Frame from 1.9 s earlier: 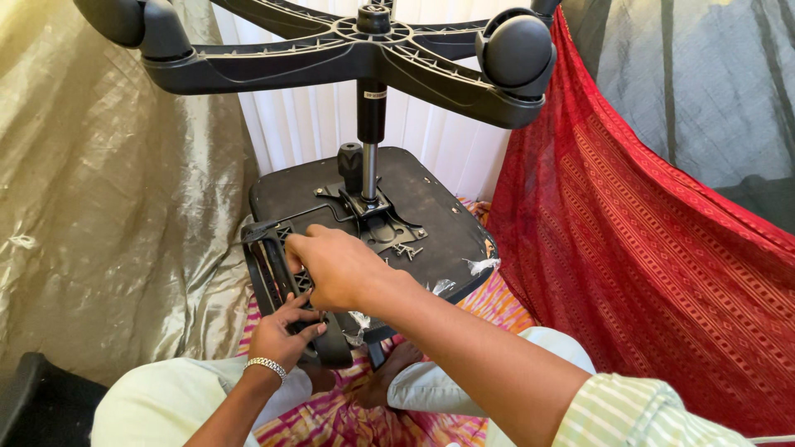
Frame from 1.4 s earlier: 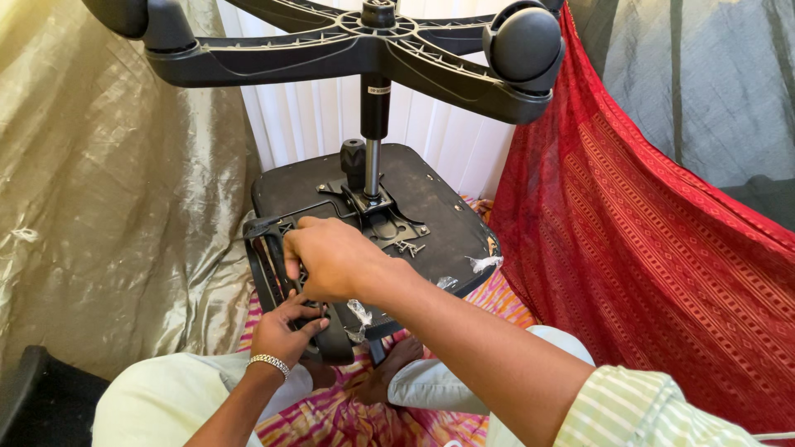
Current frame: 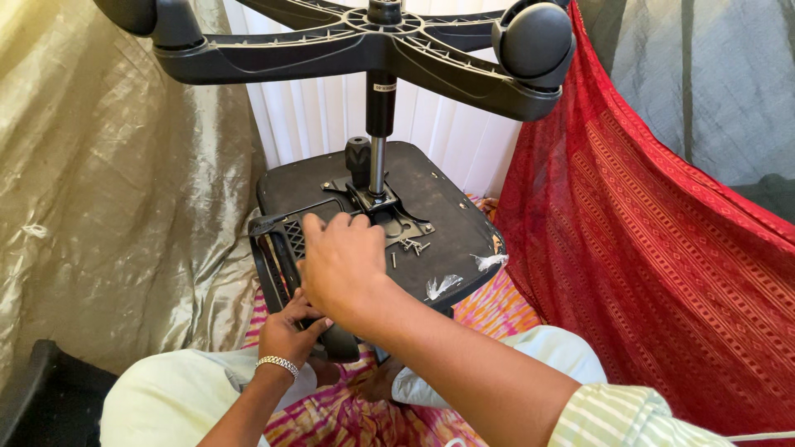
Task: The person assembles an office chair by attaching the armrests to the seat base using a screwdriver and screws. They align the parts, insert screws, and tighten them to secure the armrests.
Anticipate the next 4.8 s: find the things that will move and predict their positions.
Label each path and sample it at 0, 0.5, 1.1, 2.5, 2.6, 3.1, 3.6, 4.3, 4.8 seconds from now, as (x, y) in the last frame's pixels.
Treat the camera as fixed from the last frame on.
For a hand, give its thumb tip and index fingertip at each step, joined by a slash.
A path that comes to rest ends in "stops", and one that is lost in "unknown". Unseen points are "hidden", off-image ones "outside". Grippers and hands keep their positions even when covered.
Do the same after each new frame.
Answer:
black-handled screwdriver: hidden hidden (276, 265) (315, 245) (314, 246) (317, 249) (317, 246) stops
black office chair: (378, 206) (377, 206) (361, 213) stops
left hand: (330, 321)/(324, 314) (328, 322)/(322, 310) (319, 293)/(313, 267) (313, 261)/(304, 231) (311, 257)/(304, 233) (312, 258)/(309, 225) (309, 260)/(305, 219) (308, 259)/(307, 230) (313, 250)/(307, 237)
right hand: (301, 270)/(321, 241) (298, 297)/(296, 242) (286, 293)/(273, 253) (316, 242)/(315, 226) (311, 246)/(311, 232) (316, 246)/(320, 232) (316, 244)/(323, 223) (309, 251)/(315, 230) (304, 242)/(306, 226)

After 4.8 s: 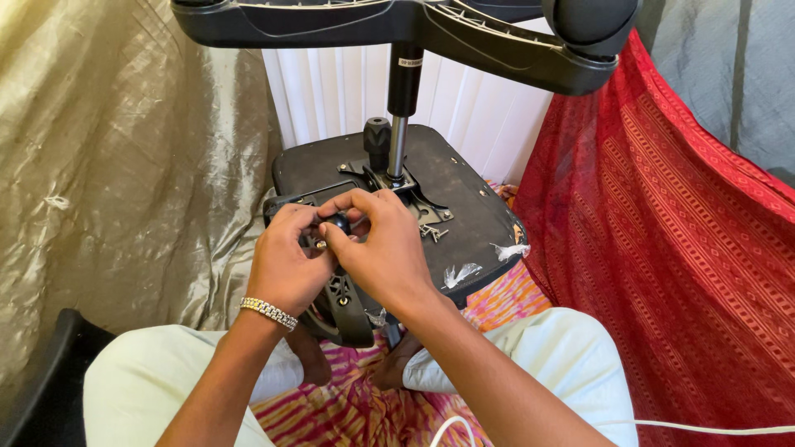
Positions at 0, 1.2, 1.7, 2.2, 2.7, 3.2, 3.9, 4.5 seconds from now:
black-handled screwdriver: (337, 227) (329, 267) (326, 265) (320, 269) (328, 265) (328, 265) (320, 266) (322, 266)
left hand: (335, 235)/(328, 221) (325, 296)/(329, 254) (329, 304)/(334, 268) (331, 300)/(332, 266) (330, 296)/(333, 257) (330, 296)/(333, 264) (327, 301)/(326, 263) (325, 293)/(325, 259)
right hand: (328, 227)/(330, 210) (316, 272)/(310, 259) (323, 279)/(311, 255) (320, 280)/(309, 253) (325, 284)/(315, 255) (322, 282)/(318, 256) (320, 286)/(304, 256) (313, 283)/(300, 250)

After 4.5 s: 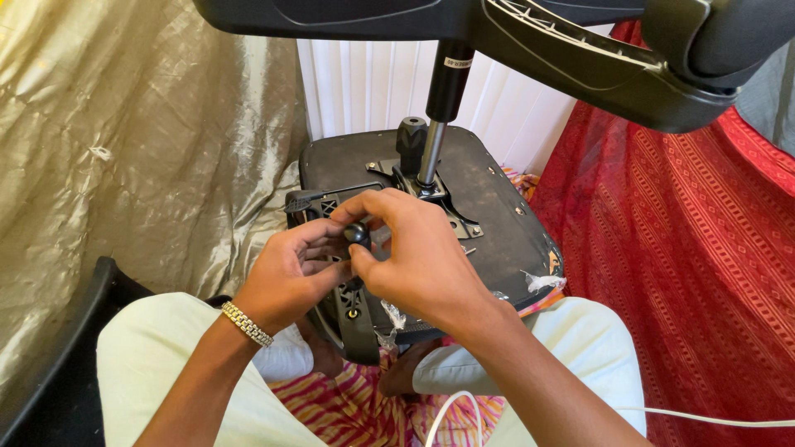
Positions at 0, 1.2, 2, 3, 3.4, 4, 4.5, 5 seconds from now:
black-handled screwdriver: (355, 238) (360, 252) (354, 273) (403, 259) (420, 263) (421, 267) (428, 262) (428, 265)
small silver screw: (353, 313) (353, 313) hidden hidden hidden (415, 326) stops
left hand: (353, 265)/(355, 233) (352, 326)/(346, 278) (357, 323)/(353, 307) (402, 329)/(405, 292) (403, 331)/(399, 310) (405, 332)/(404, 299) (403, 340)/(407, 306) (400, 335)/(401, 302)
right hand: (349, 251)/(339, 218) (363, 261)/(352, 225) (339, 307)/(339, 227) (393, 271)/(396, 209) (394, 255)/(412, 216) (408, 267)/(421, 227) (419, 258)/(422, 220) (419, 258)/(417, 221)

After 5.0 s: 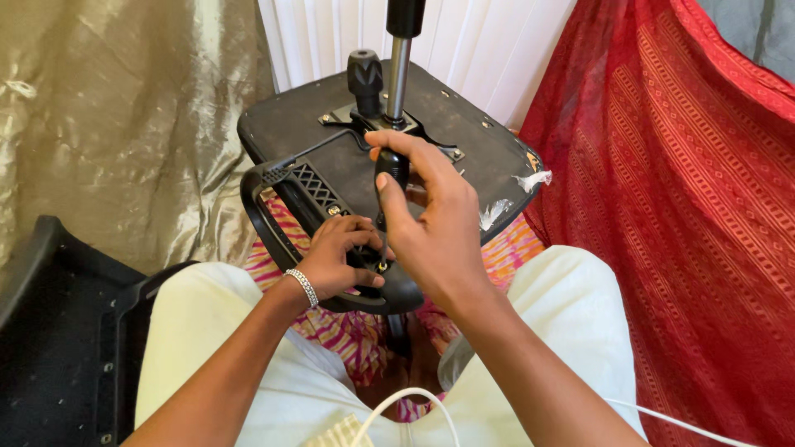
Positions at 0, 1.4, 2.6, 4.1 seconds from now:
black-handled screwdriver: (389, 192) (384, 199) (391, 202) (395, 211)
right hand: (378, 185)/(374, 145) (355, 191)/(361, 154) (390, 190)/(379, 141) (400, 199)/(376, 160)

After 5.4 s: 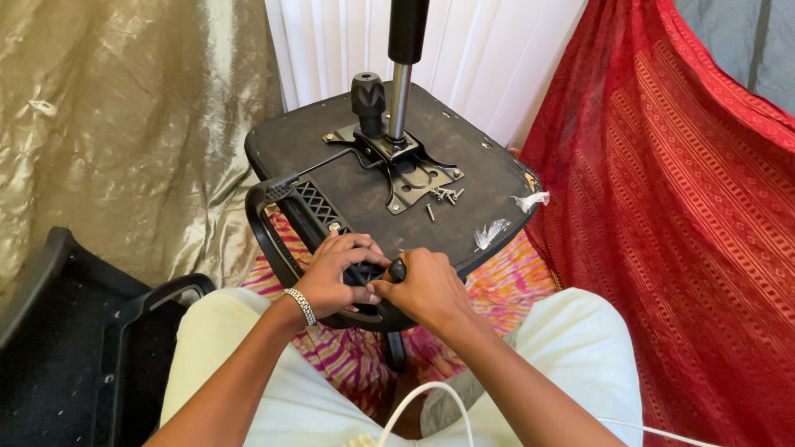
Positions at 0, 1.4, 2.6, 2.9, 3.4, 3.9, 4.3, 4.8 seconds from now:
black-handled screwdriver: (397, 271) (452, 216) (466, 312) (483, 310) (500, 290) (498, 325) (504, 328) (510, 331)
black office chair: (394, 154) (392, 157) (394, 161) (395, 157) (394, 157) (400, 165) (382, 170) (375, 175)
left hand: (374, 305)/(383, 268) (371, 305)/(379, 272) (375, 304)/(378, 245) (387, 303)/(391, 246) (363, 257)/(372, 235) (350, 250)/(347, 228) (376, 270)/(350, 229) (388, 304)/(366, 240)
right hand: (373, 291)/(399, 283) (429, 231)/(435, 222) (366, 292)/(385, 253) (392, 283)/(407, 258) (431, 255)/(437, 249) (400, 285)/(409, 230) (420, 278)/(417, 235) (425, 270)/(426, 234)

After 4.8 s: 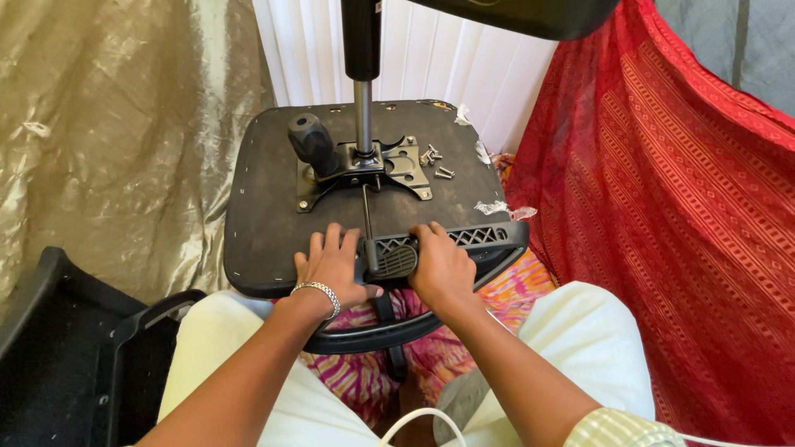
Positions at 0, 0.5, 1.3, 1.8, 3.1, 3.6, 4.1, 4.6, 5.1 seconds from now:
black-handled screwdriver: (497, 320) (495, 315) (459, 215) (362, 194) (345, 189) (331, 186) (351, 192) (352, 241) hidden
left hand: (378, 295)/(358, 234) (380, 284)/(357, 231) (363, 287)/(354, 237) (353, 262)/(352, 247) (350, 258)/(350, 246) (365, 290)/(347, 239) (364, 299)/(347, 233) stops
right hand: (414, 262)/(415, 227) (405, 259)/(416, 230) (455, 145)/(453, 173) (355, 124)/(354, 152) (326, 161)/(341, 180) (311, 199)/(324, 158) (309, 200)/(341, 181) (338, 195)/(360, 179) (335, 225)/(335, 204)

